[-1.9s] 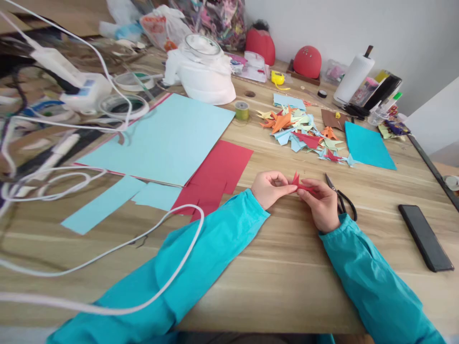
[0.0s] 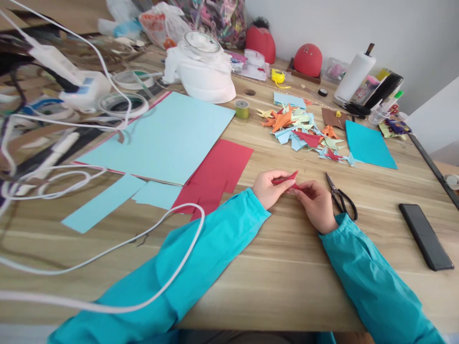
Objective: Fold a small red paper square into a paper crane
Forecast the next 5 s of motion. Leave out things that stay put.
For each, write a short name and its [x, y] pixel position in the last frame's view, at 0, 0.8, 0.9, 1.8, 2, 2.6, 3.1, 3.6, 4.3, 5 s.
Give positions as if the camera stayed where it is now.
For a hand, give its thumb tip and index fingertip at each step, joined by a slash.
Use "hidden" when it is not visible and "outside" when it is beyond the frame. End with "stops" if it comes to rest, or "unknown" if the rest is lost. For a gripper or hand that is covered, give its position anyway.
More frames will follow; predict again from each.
small red folded paper crane: [292, 182] [292, 181] [292, 181] [291, 180] [291, 180] [292, 182] [296, 201] [296, 201] [298, 191] [298, 191]
left hand: [300, 181]/[296, 177] [300, 179]/[295, 175] [299, 180]/[296, 176] [298, 180]/[295, 176] [299, 180]/[295, 177] [299, 179]/[297, 180] [302, 194]/[299, 201] [302, 196]/[298, 202] [302, 193]/[299, 189] [304, 186]/[299, 183]
right hand: [293, 191]/[297, 189] [295, 189]/[299, 188] [296, 188]/[298, 189] [297, 188]/[295, 190] [299, 188]/[297, 191] [297, 189]/[297, 192] [299, 191]/[300, 192] [299, 189]/[301, 196] [304, 187]/[306, 192] [298, 190]/[300, 206]

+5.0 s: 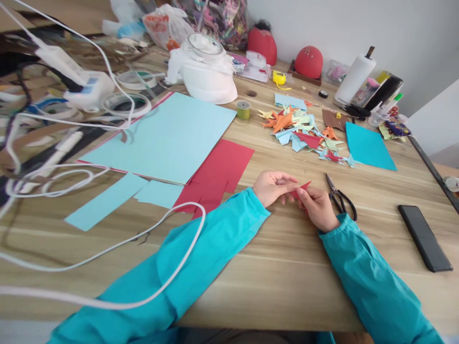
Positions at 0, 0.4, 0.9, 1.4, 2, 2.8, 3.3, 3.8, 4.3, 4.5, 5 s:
small red folded paper crane: [298, 191] [299, 190] [300, 189] [300, 189] [300, 186] [295, 191] [290, 197] [288, 196] [297, 187] [298, 186] [291, 182]
left hand: [305, 187]/[299, 184] [299, 179]/[297, 175] [295, 175]/[297, 173] [299, 175]/[297, 172] [302, 190]/[299, 177] [303, 193]/[299, 182] [303, 191]/[299, 182] [301, 187]/[300, 177] [305, 195]/[300, 178] [304, 191]/[298, 179] [302, 189]/[297, 176]
right hand: [298, 190]/[300, 207] [302, 187]/[302, 206] [302, 186]/[302, 205] [303, 185]/[302, 205] [298, 191]/[298, 204] [292, 198]/[298, 209] [289, 200]/[301, 211] [289, 202]/[303, 212] [296, 192]/[298, 206] stops

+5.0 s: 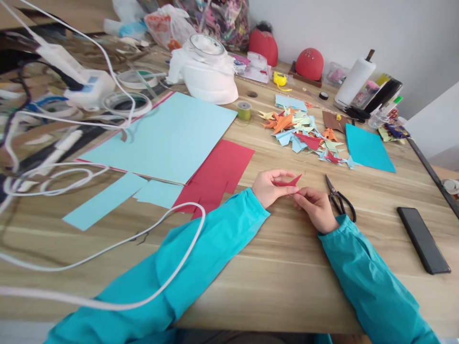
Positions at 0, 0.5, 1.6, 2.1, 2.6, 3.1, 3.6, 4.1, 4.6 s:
left hand: [302, 190]/[297, 177] [300, 186]/[294, 174] [298, 182]/[290, 171] [297, 181]/[290, 169] [300, 185]/[293, 173] stops
right hand: [294, 196]/[294, 203] [296, 193]/[293, 201] [306, 186]/[297, 193] [295, 196]/[296, 189] [301, 188]/[300, 193] [299, 188]/[302, 193] [301, 187]/[304, 192] [299, 193]/[304, 185] [300, 191]/[305, 186]

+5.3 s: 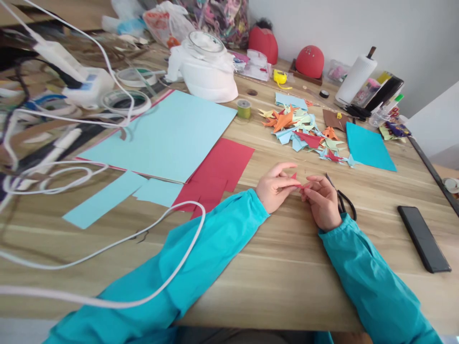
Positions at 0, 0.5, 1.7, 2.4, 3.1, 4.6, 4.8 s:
right hand: [305, 189]/[308, 180] [301, 191]/[301, 185] [303, 188]/[299, 187] [303, 188]/[300, 187] [302, 188]/[302, 191] [301, 189]/[300, 182] [302, 189]/[298, 186]

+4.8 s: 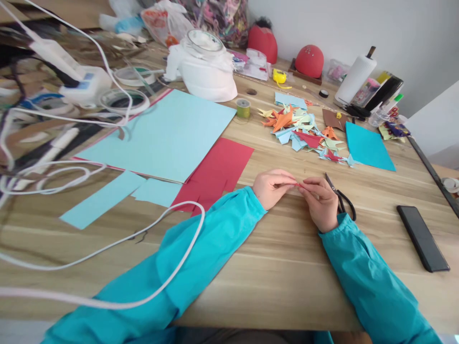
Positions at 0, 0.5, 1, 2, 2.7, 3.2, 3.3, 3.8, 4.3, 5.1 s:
small red folded paper crane: [299, 185] [300, 187] [299, 182] [299, 182] [299, 184] [298, 183] [299, 182] [296, 181] [290, 177] [294, 182]
black-handled scissors: [337, 194] [337, 194] [337, 194] [337, 194] [337, 194] [337, 194] [337, 194] [337, 194] [335, 197] [327, 223]
left hand: [294, 184]/[298, 185] [294, 184]/[299, 185] [294, 183]/[299, 182] [302, 186]/[298, 182] [302, 185]/[299, 184] [291, 167]/[295, 173] [302, 184]/[301, 179] [299, 178]/[300, 179] [292, 172]/[293, 171] [298, 173]/[299, 183]
right hand: [301, 189]/[298, 185] [297, 191]/[301, 179] [299, 189]/[304, 176] [299, 190]/[302, 183] [295, 193]/[295, 194] [296, 191]/[296, 194] [297, 191]/[296, 193] [299, 193]/[298, 192] [337, 196]/[338, 192] [333, 215]/[308, 205]

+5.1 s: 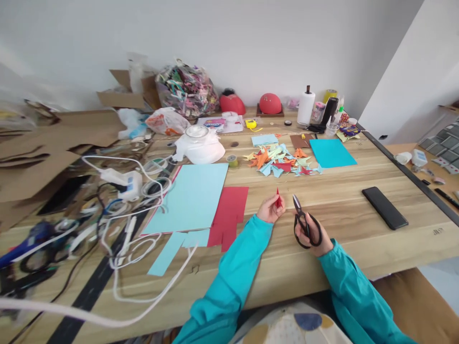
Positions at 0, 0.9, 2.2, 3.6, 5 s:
small red folded paper crane: [278, 201] [296, 211] [283, 206] [285, 209] [283, 210]
black-handled scissors: [303, 220] [312, 212] [295, 236] [302, 242] [303, 246]
left hand: [279, 194]/[282, 200] [285, 206]/[287, 197] [287, 205]/[289, 203] [286, 218]/[290, 214] [286, 219]/[288, 218]
right hand: [305, 213]/[292, 212] [300, 213]/[305, 203] [294, 228]/[285, 231] [301, 233]/[289, 238] [298, 240]/[290, 247]

